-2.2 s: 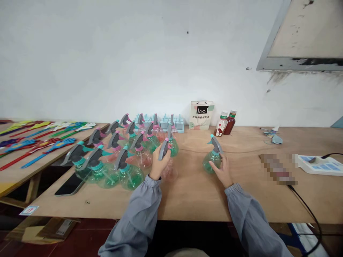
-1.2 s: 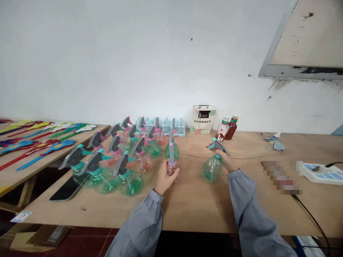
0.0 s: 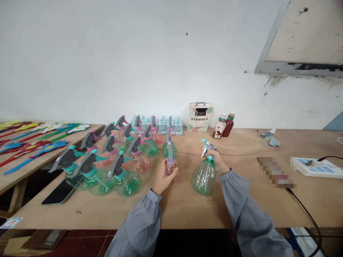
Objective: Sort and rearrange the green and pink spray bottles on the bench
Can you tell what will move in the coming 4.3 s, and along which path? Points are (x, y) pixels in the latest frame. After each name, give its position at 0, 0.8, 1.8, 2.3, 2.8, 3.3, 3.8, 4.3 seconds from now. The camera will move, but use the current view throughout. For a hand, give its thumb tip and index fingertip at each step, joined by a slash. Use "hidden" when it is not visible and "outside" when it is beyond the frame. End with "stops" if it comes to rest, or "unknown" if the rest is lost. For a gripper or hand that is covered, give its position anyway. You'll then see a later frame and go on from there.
green spray bottle with teal trigger: (205, 172) (208, 173) (238, 153) (236, 141) (235, 137) stops
pink spray bottle with pink trigger: (170, 165) (171, 165) (170, 167) (171, 166) (171, 165) (187, 168) (198, 167) (199, 167)
green spray bottle with teal trigger: (168, 145) (168, 145) (168, 145) (168, 145) (168, 145) (168, 145) (168, 145) (174, 151)
left hand: (176, 168)/(172, 162) (176, 168)/(172, 161) (176, 168)/(172, 161) (176, 168)/(172, 162) (176, 168)/(172, 162) (189, 178)/(184, 160) (171, 158)/(171, 154) (178, 158)/(168, 148)
right hand: (205, 155)/(202, 152) (208, 155)/(204, 151) (233, 150)/(244, 143) (229, 147)/(241, 143) (229, 143)/(242, 140) (197, 164)/(197, 151) (194, 153)/(191, 150) (199, 149)/(194, 146)

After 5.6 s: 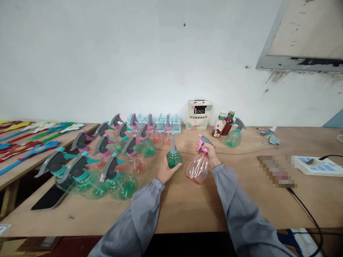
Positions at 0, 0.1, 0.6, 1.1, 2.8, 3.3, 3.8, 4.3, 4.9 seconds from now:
pink spray bottle with pink trigger: (198, 165) (200, 167) (197, 169) (212, 163) hidden (246, 146) stops
green spray bottle with teal trigger: (174, 156) (174, 156) (174, 156) (174, 156) (174, 156) (188, 160) (197, 165) (200, 166) (195, 161)
pink spray bottle with pink trigger: (168, 133) (168, 133) (168, 133) (168, 133) (168, 133) (168, 133) (168, 133) (169, 134) (165, 155)
left hand: (180, 163)/(171, 152) (180, 163)/(171, 152) (180, 163)/(171, 152) (180, 163)/(171, 152) (180, 164)/(170, 152) (196, 170)/(182, 155) (174, 135)/(163, 131) (176, 139)/(165, 132) (171, 162)/(164, 152)
right hand: (201, 147)/(199, 145) (200, 148)/(198, 145) (196, 150)/(192, 147) (208, 145)/(205, 140) unknown

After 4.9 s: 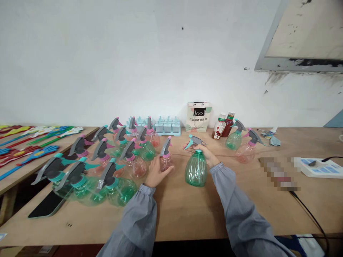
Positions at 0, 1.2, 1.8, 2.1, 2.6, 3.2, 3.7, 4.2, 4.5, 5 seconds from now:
green spray bottle with teal trigger: (196, 166) (193, 168) (190, 170) (191, 167) (237, 174) (266, 168) stops
pink spray bottle with pink trigger: (165, 158) (165, 158) (165, 158) (165, 158) (166, 159) (165, 160) (165, 159) (170, 160) (181, 168) (185, 172)
left hand: (171, 166)/(164, 156) (171, 166)/(164, 156) (171, 166)/(164, 156) (171, 166)/(164, 156) (171, 167)/(164, 156) (171, 166)/(164, 156) (171, 166)/(164, 156) (177, 167)/(166, 156) (189, 179)/(178, 162) (134, 178)/(101, 178)
right hand: (193, 149)/(188, 144) (193, 150)/(190, 147) (191, 152)/(187, 145) (194, 149)/(191, 147) (239, 152)/(240, 151) (272, 153)/(273, 152) (269, 151)/(272, 150) (244, 163)/(249, 157) (181, 165)/(190, 146) (180, 164)/(181, 148)

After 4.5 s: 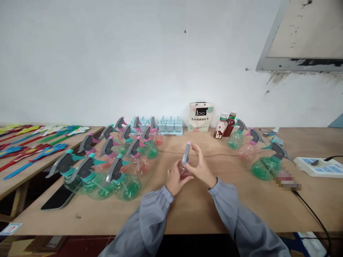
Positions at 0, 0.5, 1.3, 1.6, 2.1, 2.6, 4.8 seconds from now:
pink spray bottle with pink trigger: (184, 165) (188, 169) (198, 167) (198, 163) (197, 168) (195, 168) (289, 184)
green spray bottle with teal trigger: (124, 183) (120, 182) (168, 152) stops
left hand: (191, 176)/(180, 160) (139, 173)/(109, 172) (176, 154)/(166, 146) (178, 157)/(166, 146) stops
right hand: (184, 162)/(192, 144) (183, 161)/(184, 146) (196, 149)/(191, 145) (197, 147)/(192, 142) (194, 150)/(192, 148) (194, 149)/(192, 147) (292, 166)/(298, 165)

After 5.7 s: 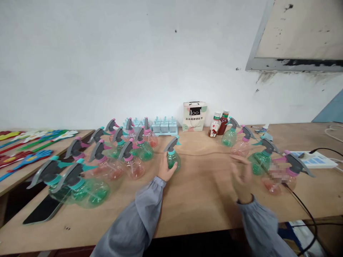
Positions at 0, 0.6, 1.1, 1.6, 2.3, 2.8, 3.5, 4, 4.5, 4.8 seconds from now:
green spray bottle with teal trigger: (173, 158) (186, 163) (188, 162) (187, 159) (185, 162) (184, 162) (185, 161) (211, 151) (214, 149) (215, 146)
pink spray bottle with pink trigger: (133, 165) (133, 165) (130, 163) (156, 157) stops
left hand: (177, 162)/(169, 149) (174, 165)/(164, 153) (138, 154)/(125, 154) (164, 158)/(158, 156) stops
right hand: (231, 163)/(234, 155) (183, 155)/(188, 141) (185, 150)/(184, 145) (187, 147)/(183, 141) (186, 147)/(183, 145) (185, 148)/(181, 145) (187, 146)/(184, 142) (211, 137)/(217, 137) (210, 150)/(218, 143) (209, 151)/(221, 144)

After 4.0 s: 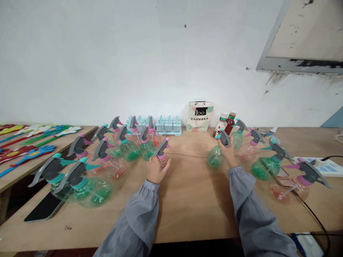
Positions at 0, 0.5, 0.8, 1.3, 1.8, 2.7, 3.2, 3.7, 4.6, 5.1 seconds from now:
green spray bottle with teal trigger: (217, 153) (220, 152) (221, 149) (223, 140) stops
pink spray bottle with pink trigger: (161, 158) (162, 158) (162, 158) (161, 158) (161, 158) (187, 161) (191, 162) (197, 170) (191, 173) (192, 173)
green spray bottle with pink trigger: (146, 147) (146, 147) (146, 147) (146, 147) (146, 147) (146, 147) (149, 147) (168, 157) stops
left hand: (168, 159)/(162, 157) (169, 159)/(162, 157) (168, 159)/(162, 157) (168, 160)/(162, 157) (168, 160)/(162, 158) (184, 172)/(180, 156) (157, 151)/(144, 143) (172, 163)/(162, 152) stops
right hand: (218, 139)/(223, 139) (215, 152)/(224, 146) (215, 153)/(226, 147) (217, 141)/(229, 141) (217, 139)/(230, 140) (183, 156)/(185, 141) (191, 146)/(189, 142) (195, 151)/(187, 148) (191, 153)/(186, 151) (191, 153)/(186, 151)

